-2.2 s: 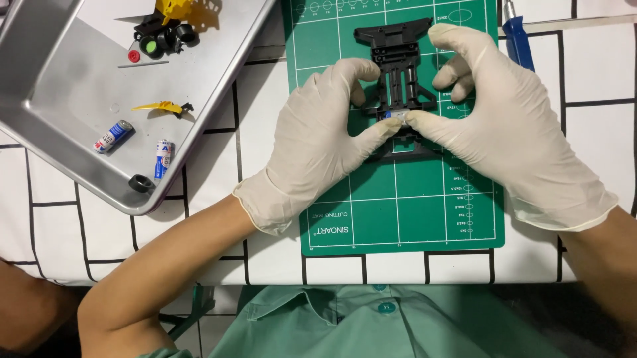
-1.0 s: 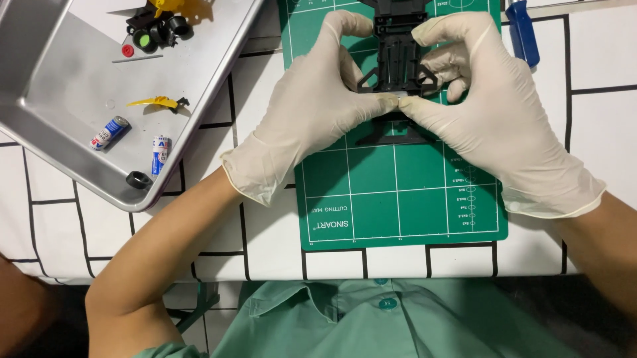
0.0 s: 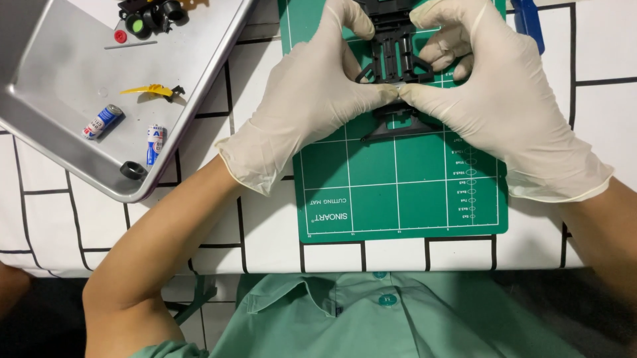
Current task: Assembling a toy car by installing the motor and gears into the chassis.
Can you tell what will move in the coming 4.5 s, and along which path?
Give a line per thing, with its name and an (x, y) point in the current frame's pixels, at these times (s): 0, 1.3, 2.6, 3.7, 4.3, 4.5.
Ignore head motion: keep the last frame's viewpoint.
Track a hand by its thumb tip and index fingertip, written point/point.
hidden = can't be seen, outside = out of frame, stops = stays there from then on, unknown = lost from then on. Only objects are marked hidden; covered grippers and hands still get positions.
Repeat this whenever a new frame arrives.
left hand: (399, 95)/(361, 40) (392, 96)/(386, 87) (391, 100)/(382, 93) stops
right hand: (397, 94)/(419, 26) (397, 82)/(403, 67) (393, 81)/(397, 66) (410, 75)/(414, 58) (396, 82)/(400, 67) (395, 82)/(401, 74)

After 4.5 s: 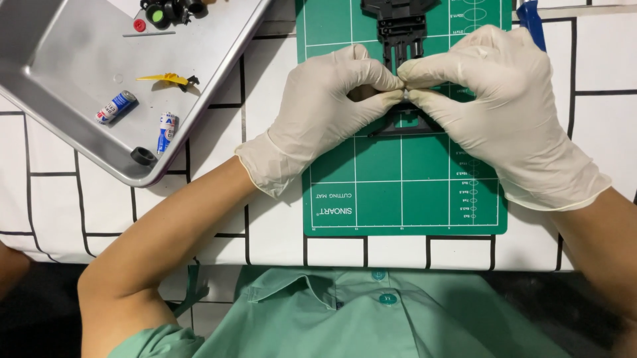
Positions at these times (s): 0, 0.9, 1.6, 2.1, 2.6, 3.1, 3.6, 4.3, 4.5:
thin metal axle: (149, 34) (149, 34) (149, 34) (155, 31) (122, 14) hidden hidden (445, 76) (462, 67)
black toy wheel: (193, 5) (193, 5) (193, 5) (193, 5) (193, 5) (193, 5) (193, 5) (193, 5) (209, 3)
left hand: (402, 97)/(393, 91) (391, 70)/(379, 67) unknown
right hand: (403, 82)/(411, 74) (428, 65)/(423, 54) (476, 39)/outside (475, 41)/outside (475, 40)/outside (444, 59)/(450, 40) (414, 106)/(426, 86) (454, 61)/(451, 60) (464, 60)/(461, 50)

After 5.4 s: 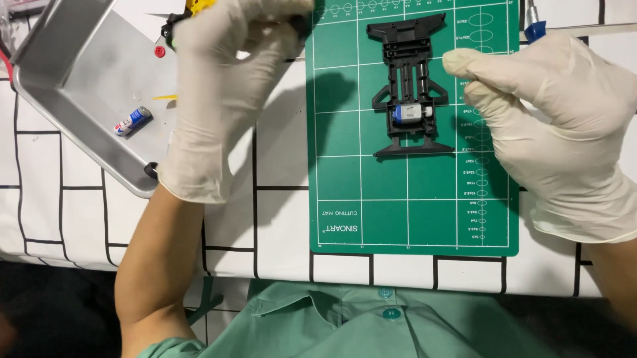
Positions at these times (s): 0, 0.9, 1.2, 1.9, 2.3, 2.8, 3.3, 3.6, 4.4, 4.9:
black toy wheel: (300, 25) (395, 123) (396, 127) (396, 129) (396, 136) (399, 144) stops
left hand: (283, 34)/(297, 5) (396, 142)/(403, 103) (396, 148)/(402, 108) (394, 151)/(400, 109) (405, 159)/(408, 118) (404, 163)/(410, 124) (400, 165)/(401, 122) (400, 170)/(400, 126) stops
right hand: (461, 70)/(463, 61) (422, 143)/(412, 140) (424, 145)/(412, 140) (425, 145)/(414, 140) (428, 151)/(407, 159) (428, 152)/(412, 167) (424, 145)/(418, 147) (478, 138)/(438, 143) (420, 148)/(417, 149) (466, 140)/(439, 149)

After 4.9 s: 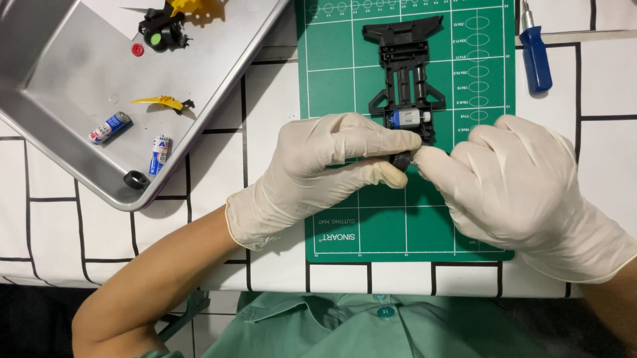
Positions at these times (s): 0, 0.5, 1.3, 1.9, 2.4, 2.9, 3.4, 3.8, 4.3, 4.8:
thin metal axle: hidden hidden hidden hidden hidden (420, 153) (420, 151) (419, 159) (418, 168) (425, 159)
black toy wheel: (401, 160) (400, 167) (397, 178) (401, 167) (404, 159) (403, 154) (404, 153) (404, 161) (404, 170) (408, 165)
left hand: (402, 186)/(406, 138) (400, 165)/(417, 148) (408, 204)/(407, 158) (413, 161)/(403, 194) (400, 154)/(410, 132) (405, 171)/(411, 127) (404, 158)/(416, 128) (405, 161)/(417, 159) (409, 183)/(414, 147) (406, 165)/(417, 142)
right hand: (471, 153)/(442, 160) (421, 172)/(407, 169) (457, 164)/(430, 169) (416, 180)/(399, 169) (418, 158)/(428, 160) (424, 155)/(423, 150) (426, 157)/(421, 151) (424, 165)/(407, 175) (426, 172)/(417, 163) (431, 173)/(422, 163)

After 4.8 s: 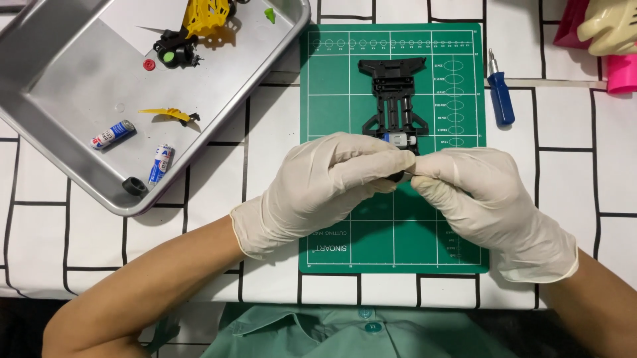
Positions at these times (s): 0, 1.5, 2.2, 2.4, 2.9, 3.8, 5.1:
black toy wheel: (396, 176) hidden (391, 183) (392, 183) (395, 167) (406, 164) (413, 151)
left hand: (394, 177)/(404, 155) (403, 172)/(397, 204) (392, 183)/(398, 171) (387, 176)/(405, 160) (392, 181)/(394, 146) (399, 181)/(393, 133) (167, 68)/(172, 65)
right hand: (415, 184)/(407, 177) (407, 185)/(391, 206) (417, 175)/(398, 174) (402, 182)/(394, 176) (411, 166)/(409, 157) (410, 162)/(410, 156) (424, 143)/(417, 143)

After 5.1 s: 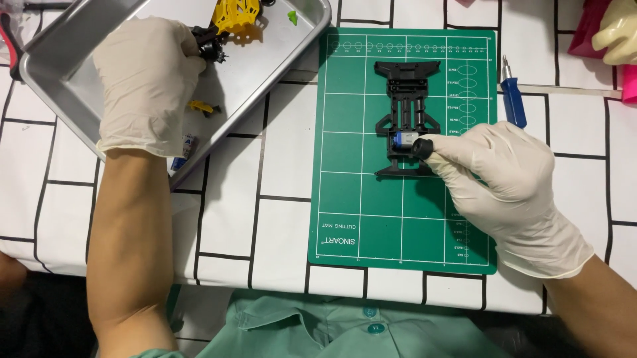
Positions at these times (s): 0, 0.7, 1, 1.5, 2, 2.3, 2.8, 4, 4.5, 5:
black toy wheel: (422, 149) (414, 151) (414, 156) (407, 163) (406, 167) (404, 169) (404, 172) stops
black rubber tire: hidden (342, 86) (397, 143) (397, 159) (399, 166) (399, 168) (399, 171) (401, 170) (399, 176) (401, 175)
left hand: (193, 64)/(197, 62) (336, 98)/(338, 69) (392, 151)/(405, 126) (398, 181)/(404, 142) (397, 190)/(397, 149) (396, 193)/(402, 154) (396, 196)/(401, 157) stops
right hand: (433, 142)/(426, 141) (420, 153)/(416, 140) (417, 158)/(417, 140) (414, 163)/(414, 151) (413, 165)/(412, 159) (411, 168)/(414, 164) (410, 170)/(414, 169) (409, 173)/(411, 171) stops

